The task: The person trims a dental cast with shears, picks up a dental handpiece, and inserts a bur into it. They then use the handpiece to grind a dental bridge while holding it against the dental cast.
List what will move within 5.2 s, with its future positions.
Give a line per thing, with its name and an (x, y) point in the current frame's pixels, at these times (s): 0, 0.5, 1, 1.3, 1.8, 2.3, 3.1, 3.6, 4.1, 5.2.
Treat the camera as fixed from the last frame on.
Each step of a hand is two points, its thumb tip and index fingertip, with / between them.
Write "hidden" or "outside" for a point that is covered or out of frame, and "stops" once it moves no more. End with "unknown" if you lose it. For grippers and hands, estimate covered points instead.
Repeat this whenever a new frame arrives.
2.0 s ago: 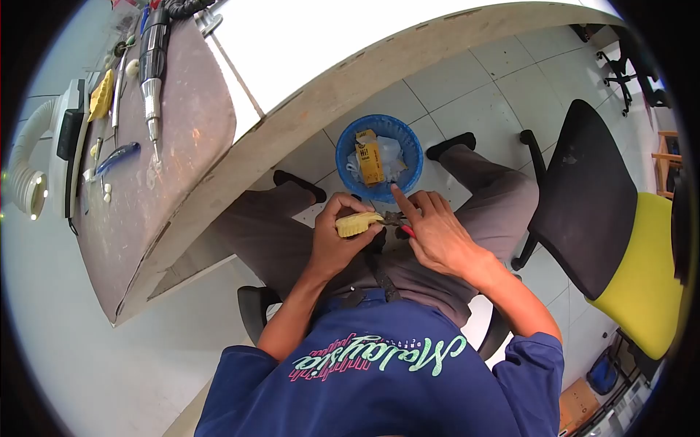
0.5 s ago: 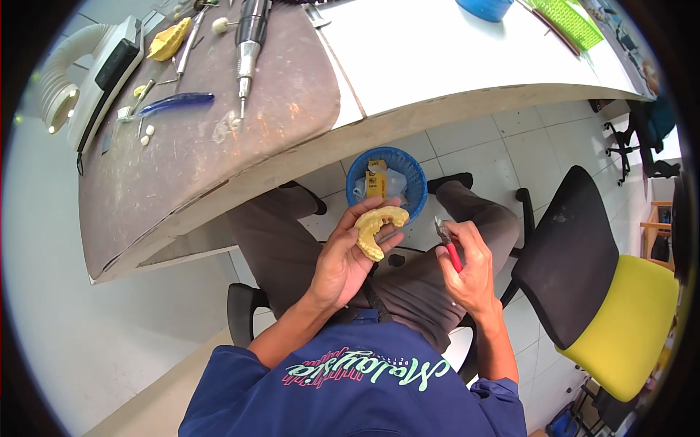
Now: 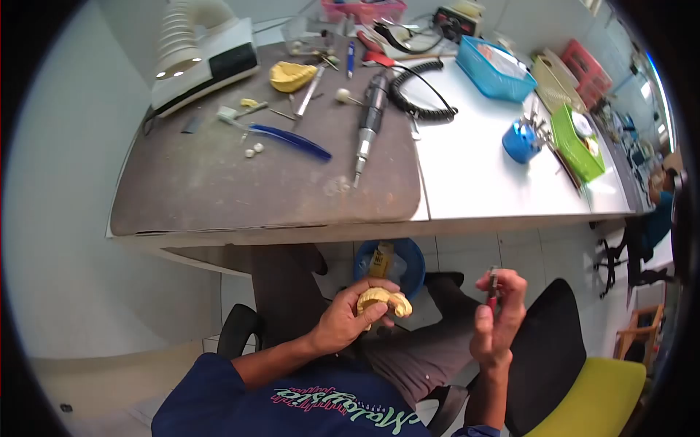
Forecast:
yellow horseshoe-shaped dental cast: (383, 299) (150, 170) (158, 145) (157, 144) (155, 143) (159, 138) (164, 135) (163, 137) (148, 137) (148, 137)
red-handled shears: (493, 291) (465, 159) (447, 125) (429, 93) stops
black and silver dental handpiece: (371, 118) (371, 118) (371, 118) (371, 118) (371, 118) (371, 118) (371, 118) (371, 118) (376, 111) (313, 93)
pair of small white dental crowns: (254, 150) (254, 150) (254, 150) (254, 150) hidden hidden hidden (348, 69) stops
thin metal bur: (355, 180) (355, 180) (355, 180) (355, 180) (355, 180) (355, 180) (355, 180) (355, 180) (369, 175) (201, 73)
left hand: (383, 298)/(392, 278) (149, 159)/(156, 152) (146, 125)/(144, 132) (146, 141)/(140, 138) (143, 141)/(130, 118) (169, 152)/(158, 120) (177, 158)/(163, 116) (180, 159)/(164, 114) (149, 141)/(137, 114) (373, 95)/(371, 69)
right hand: (479, 301)/(493, 269) (473, 170)/(471, 141) (397, 136)/(363, 116) (316, 134)/(273, 122) (268, 143)/(259, 136) (392, 83)/(394, 75) (487, 55)/(482, 52) (361, 63)/(352, 60) (391, 111)/(366, 91) (480, 171)/(477, 114)

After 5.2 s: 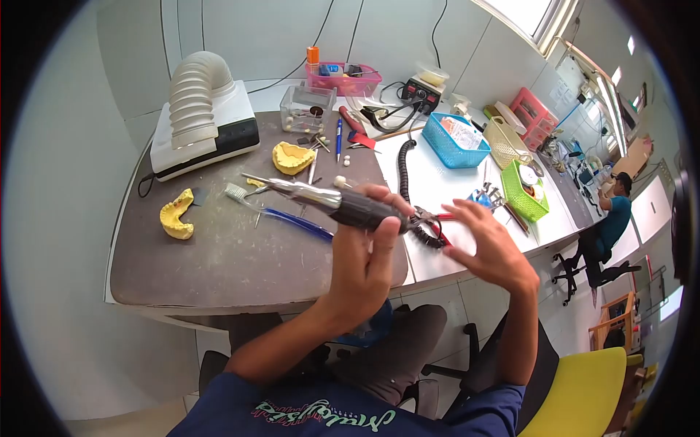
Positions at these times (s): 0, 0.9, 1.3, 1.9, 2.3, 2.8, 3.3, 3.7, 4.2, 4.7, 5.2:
black and silver dental handpiece: (348, 206) (437, 257) (430, 228) (386, 225) (382, 229) (348, 223) (344, 225) (343, 233) (344, 215) (302, 214) (308, 223)
thin metal bur: (254, 177) (482, 167) (460, 147) (352, 187) (341, 198) stops
pointed metal bur: (297, 188) (297, 188) (297, 188) (297, 188) (300, 192) (303, 198) (306, 203) (305, 212) (305, 187) (277, 162) (282, 180)
left hand: (397, 218)/(389, 190) (439, 289)/(445, 287) (412, 246)/(388, 196) (323, 128)/(325, 146) (294, 181)/(295, 184) (288, 197)/(288, 190) (300, 205)/(301, 196) (301, 215)/(311, 184) (282, 215)/(258, 149) (380, 242)/(374, 211) (397, 246)/(397, 218)
right hand: (450, 244)/(448, 202) (466, 251)/(413, 238) (431, 214)/(427, 203) (379, 229)/(384, 223) (379, 236)/(383, 227) (354, 233)/(343, 201) (350, 235)/(339, 203) (352, 239)/(336, 207) (354, 227)/(343, 186) (308, 224)/(319, 188) (319, 224)/(323, 197)

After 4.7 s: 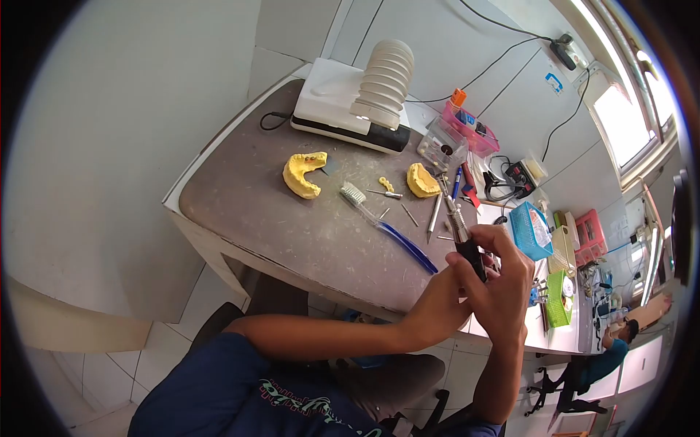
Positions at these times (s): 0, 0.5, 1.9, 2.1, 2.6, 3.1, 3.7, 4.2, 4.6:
black and silver dental handpiece: (467, 247) (470, 256) (421, 249) (424, 255) (430, 246) (497, 235) (507, 239) stops
pointed metal bur: (443, 189) (444, 207) (410, 181) (420, 186) (448, 185) (542, 190) (546, 198) (539, 200) (539, 200)
left hand: (481, 291)/(488, 266) (493, 300)/(499, 279) (373, 186)/(378, 142) (374, 175)/(372, 141) (356, 196)/(367, 155) (367, 188)/(402, 146) (369, 188)/(394, 148) (372, 195)/(395, 158) (375, 196)/(399, 159)
right hand: (454, 254)/(473, 231) (472, 260)/(474, 240) (409, 243)/(404, 223) (419, 247)/(408, 228) (428, 234)/(430, 216) (499, 198)/(510, 203) (514, 205)/(522, 212) stops

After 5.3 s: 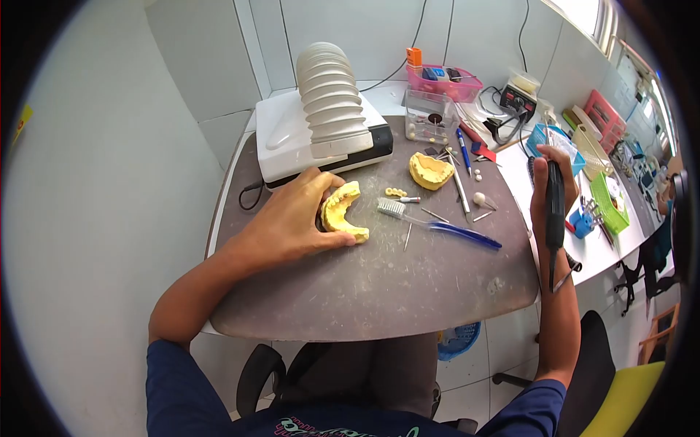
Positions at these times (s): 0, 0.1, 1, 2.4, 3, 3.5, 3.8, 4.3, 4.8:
yellow horseshoe-shaped dental cast: (339, 213) (341, 211) (351, 189) stops
black and silver dental handpiece: (555, 202) (553, 206) (439, 206) (430, 214) stops
left hand: (353, 237)/(338, 187) (358, 236)/(341, 188) (351, 188)/(364, 182) (352, 183)/(364, 184) (352, 182)/(363, 185) (348, 181)/(364, 187) stops
right hand: (536, 152)/(542, 145) (533, 156)/(535, 143) (388, 186)/(404, 161) (377, 195)/(390, 170) (374, 196)/(389, 170) (373, 201)/(384, 174) stops

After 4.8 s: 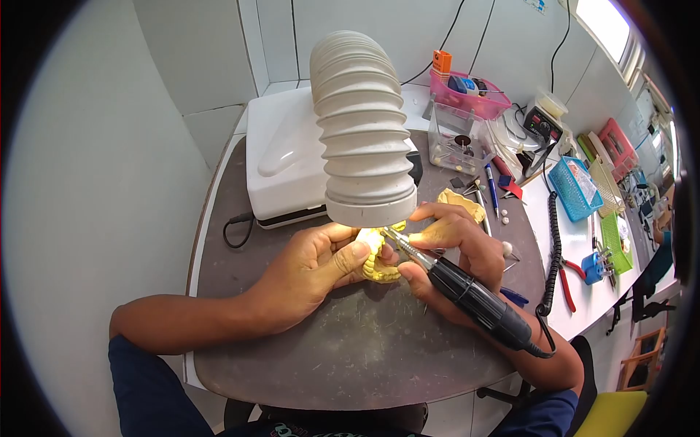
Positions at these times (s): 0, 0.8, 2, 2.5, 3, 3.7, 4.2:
black and silver dental handpiece: (468, 294) (469, 292) (484, 299) (476, 302) (474, 300) (479, 301) (480, 301)
left hand: (367, 235)/(388, 240) (369, 237)/(387, 234) (388, 272)/(389, 238) (387, 270)/(390, 235) (389, 272)/(390, 235) stops
right hand: (400, 266)/(418, 235) (403, 260)/(423, 231) (414, 254)/(436, 230) (404, 252)/(425, 235) (401, 258)/(421, 238) (405, 254)/(424, 234) (408, 252)/(425, 234)

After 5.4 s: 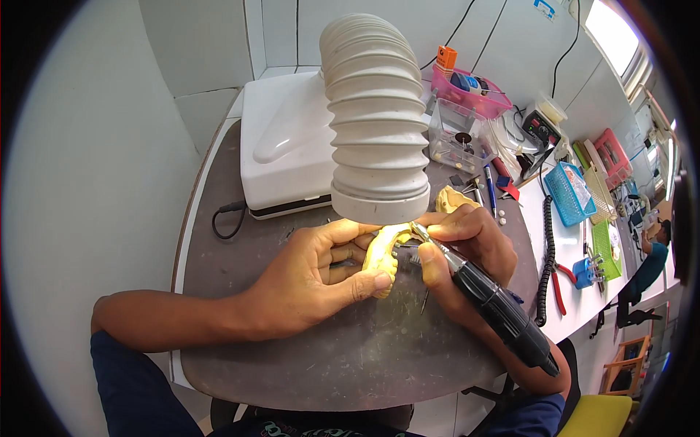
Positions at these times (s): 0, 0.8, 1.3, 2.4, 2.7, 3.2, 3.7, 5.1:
right hand: (420, 248)/(437, 231) (421, 245)/(438, 230) (415, 260)/(431, 240) (416, 253)/(435, 232) (415, 251)/(433, 227) (410, 265)/(424, 246) (410, 262)/(422, 241) (402, 262)/(422, 237)

